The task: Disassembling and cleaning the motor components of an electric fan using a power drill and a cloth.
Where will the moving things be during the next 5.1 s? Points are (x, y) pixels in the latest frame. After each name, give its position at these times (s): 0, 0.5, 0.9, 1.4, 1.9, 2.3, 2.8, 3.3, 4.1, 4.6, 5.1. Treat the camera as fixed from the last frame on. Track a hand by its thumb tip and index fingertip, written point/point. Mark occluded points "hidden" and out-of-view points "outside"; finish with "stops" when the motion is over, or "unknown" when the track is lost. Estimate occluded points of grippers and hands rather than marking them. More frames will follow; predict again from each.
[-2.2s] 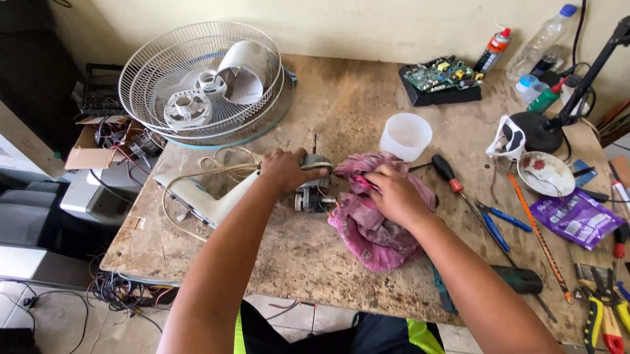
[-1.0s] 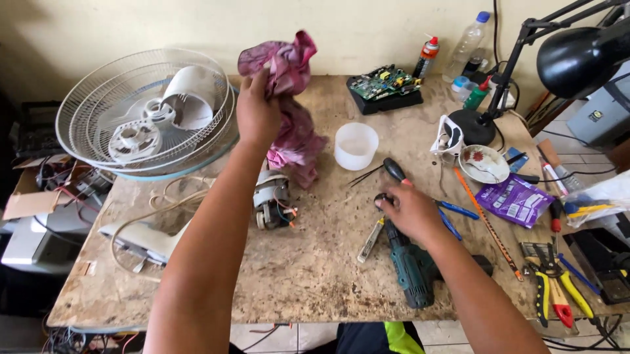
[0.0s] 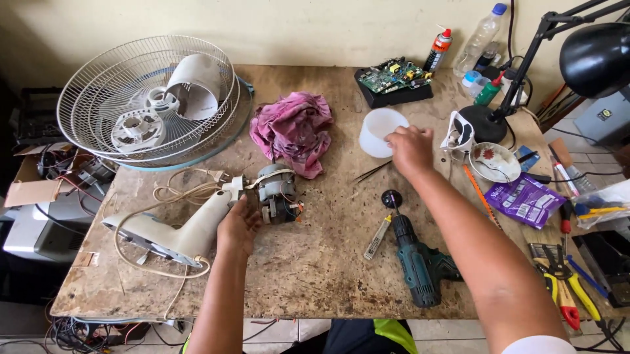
translucent white plastic cup: (382, 132) (419, 133) stops
teal cordless drill: (419, 265) (419, 265) (419, 265) (427, 265) (406, 239) (420, 234) (326, 174) (301, 136) (308, 145) (315, 145) (318, 141)
white fan base with cord: (182, 236) (181, 234) (179, 235) (172, 232) (219, 170) (293, 124) (306, 91) (321, 65) (338, 68) (349, 67) (354, 63)
grey metal fan motor: (277, 193) (277, 193) (277, 193) (280, 195) (300, 189) (303, 205) (299, 204) (300, 202) (305, 204) stops
left hand: (243, 197)/(250, 199) (236, 188)/(246, 187) (238, 186)/(253, 191) (251, 185)/(244, 183) (240, 177)/(243, 161) (281, 183)/(274, 158) (295, 178)/(283, 156) (296, 171)/(287, 146) (301, 176)/(293, 151) (304, 174)/(299, 150) (305, 175)/(301, 153)
right hand: (392, 144)/(390, 143) (426, 150)/(424, 144) (431, 263)/(418, 219) (448, 286)/(430, 237) (393, 259)/(393, 252) (414, 260)/(402, 239) (318, 214)/(345, 205) (295, 173)/(323, 158) (305, 175)/(329, 170) (305, 180)/(329, 180) (308, 175)/(332, 175)

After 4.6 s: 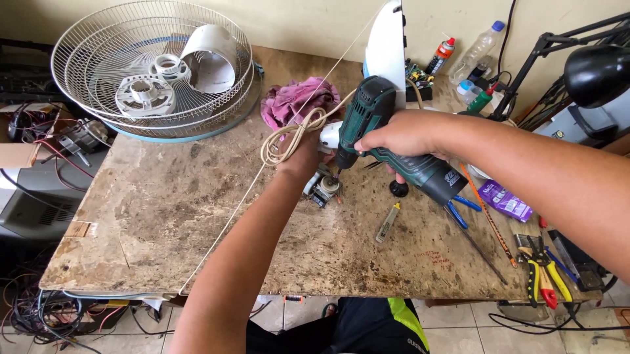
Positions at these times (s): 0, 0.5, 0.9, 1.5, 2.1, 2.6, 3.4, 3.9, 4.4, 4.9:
teal cordless drill: (372, 118) (376, 114) (380, 116) (418, 191) (392, 232) (364, 255) stops
white fan base with cord: (386, 54) (390, 50) (387, 51) (380, 102) (279, 96) (140, 219) (153, 226) stops
grey metal fan motor: (322, 187) (324, 186) (323, 186) (322, 189) (311, 182) (277, 191) (271, 192) stops
left hand: (324, 156)/(320, 132) (326, 157)/(322, 135) (325, 153)/(321, 129) (324, 158)/(319, 129) (300, 164)/(290, 151) (247, 178)/(228, 173) (245, 211)/(235, 206) (245, 221)/(239, 215) stops
right hand: (360, 150)/(375, 154) (364, 146)/(379, 150) (370, 149)/(382, 151) (412, 214)/(412, 194) (415, 247)/(399, 216) (390, 260)/(372, 230) (346, 191)/(342, 180) (351, 177)/(348, 177) (433, 126)/(431, 124) (434, 117)/(433, 115)

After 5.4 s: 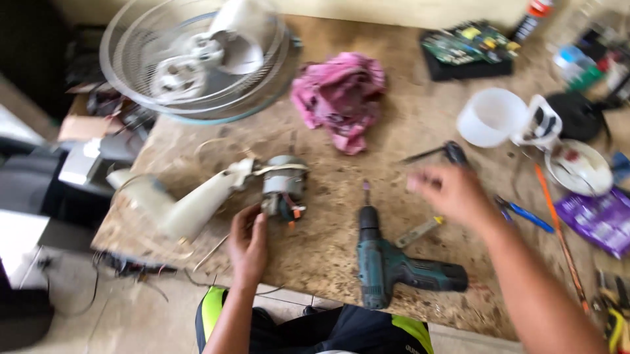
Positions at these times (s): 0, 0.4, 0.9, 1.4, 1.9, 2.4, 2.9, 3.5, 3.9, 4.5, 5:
teal cordless drill: (382, 265) (382, 265) (378, 262) (363, 285) (325, 271) (324, 271) (333, 254) (330, 253) (330, 251) (337, 258) (353, 301)
white fan base with cord: (175, 211) (175, 211) (184, 226) (166, 246) stops
left hand: (261, 216)/(255, 206) (277, 230)/(260, 209) (291, 209)/(270, 191) (297, 208)/(263, 172) (295, 208)/(269, 170) (293, 206)/(268, 166) (294, 211)/(273, 166) (298, 209)/(271, 153) (296, 208)/(275, 156) (296, 208)/(276, 155) (299, 224)/(272, 165)
right hand: (416, 184)/(417, 175) (392, 305)/(378, 236) (398, 285)/(390, 236) (355, 306)/(359, 279) (331, 273)/(332, 253) (329, 270)/(330, 250) (329, 275)/(332, 249) (325, 275)/(330, 252) (320, 270)/(321, 257) (321, 269)/(324, 255) (351, 298)/(351, 277)

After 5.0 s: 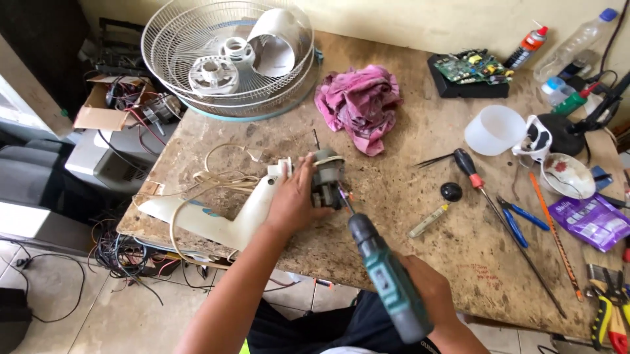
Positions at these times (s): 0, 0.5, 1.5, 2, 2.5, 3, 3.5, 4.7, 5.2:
teal cordless drill: (390, 281) (403, 291) (364, 275) (359, 262) (364, 262) (360, 267) (364, 264) (402, 260) (409, 255)
left hand: (332, 213)/(311, 156) (385, 262)/(392, 228) (348, 150)/(332, 140) (348, 146)/(333, 150) (346, 142)/(331, 157) (342, 143)/(332, 154) stops
right hand: (387, 278)/(388, 258) (393, 279)/(396, 257) (373, 268)/(374, 250) (370, 258)/(369, 237) (372, 261)/(375, 233) (377, 260)/(371, 246) (357, 275)/(371, 243) (437, 264)/(413, 234) (434, 269)/(414, 219)

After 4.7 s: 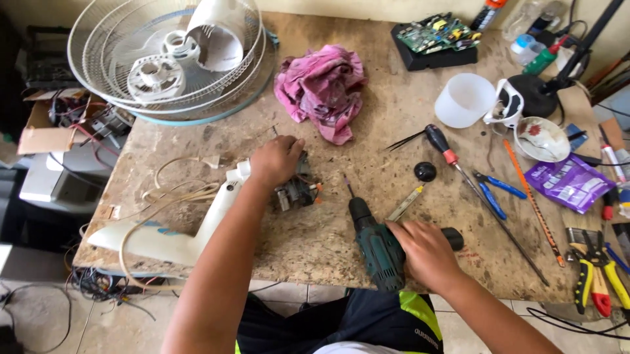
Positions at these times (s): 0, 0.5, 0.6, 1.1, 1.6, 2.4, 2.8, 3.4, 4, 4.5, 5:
white fan base with cord: (177, 244) (177, 244) (177, 244) (177, 244) (177, 244) (177, 244) (177, 244) (185, 233) (145, 205) (217, 117) (319, 84)
grey metal fan motor: (294, 185) (295, 184) (295, 183) (296, 183) (304, 183) (296, 181) (293, 181) (293, 181) (293, 181) (287, 204) (262, 206)
left hand: (303, 139)/(298, 148) (302, 142)/(298, 146) (302, 142)/(298, 146) (304, 139)/(299, 144) (303, 141)/(298, 145) (302, 143)/(298, 142) (168, 216)/(126, 225) (142, 245)/(166, 233) (145, 234)/(126, 213) (260, 219)/(240, 193) (228, 199)/(209, 167)
right hand: (415, 250)/(388, 223) (409, 260)/(385, 209) (385, 227)/(375, 195) (339, 171)/(339, 172) (471, 95)/(467, 95) (397, 293)/(375, 232) (274, 272)/(260, 229) (219, 266)/(189, 246) (205, 243)/(188, 186) (298, 197)/(272, 119) (359, 115)/(328, 79)

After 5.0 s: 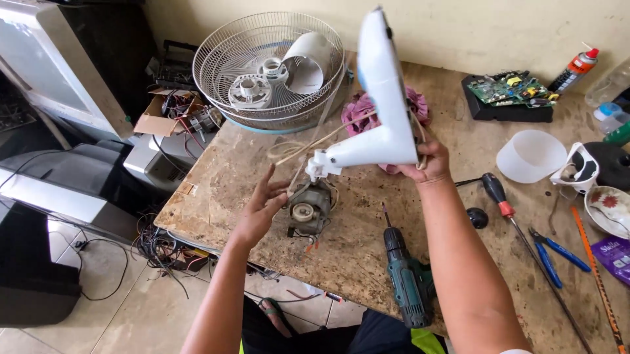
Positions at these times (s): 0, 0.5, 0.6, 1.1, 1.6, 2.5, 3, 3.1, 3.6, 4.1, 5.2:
teal cordless drill: (408, 283) (408, 283) (408, 283) (408, 283) (423, 285) (444, 259) (447, 247) (448, 249) (444, 249) (440, 238) (449, 241)
white fan base with cord: (384, 113) (429, 132) (421, 138) (421, 152) stops
grey metal fan motor: (310, 209) (337, 208) (345, 208) (357, 203) (352, 197) (355, 201) (355, 200) (356, 200) (354, 200) (347, 199) (349, 197)
left hand: (285, 196)/(275, 166) (331, 184)/(333, 176) (340, 182)/(338, 175) (365, 180)/(346, 171) (262, 159)/(270, 161) (369, 171)/(346, 151) (366, 170)/(353, 150) (366, 170)/(353, 150) (365, 169)/(352, 152) (360, 167)/(354, 151) (360, 165)/(359, 152)
right hand: (415, 146)/(392, 110) (445, 154)/(432, 139) (441, 150)/(431, 146) (442, 227)/(452, 204) (447, 310)/(430, 259) (432, 260)/(406, 261) (434, 253)/(411, 253) (436, 255)/(411, 255) (432, 255)/(408, 255) (423, 254)/(421, 257) (422, 257)/(419, 251)

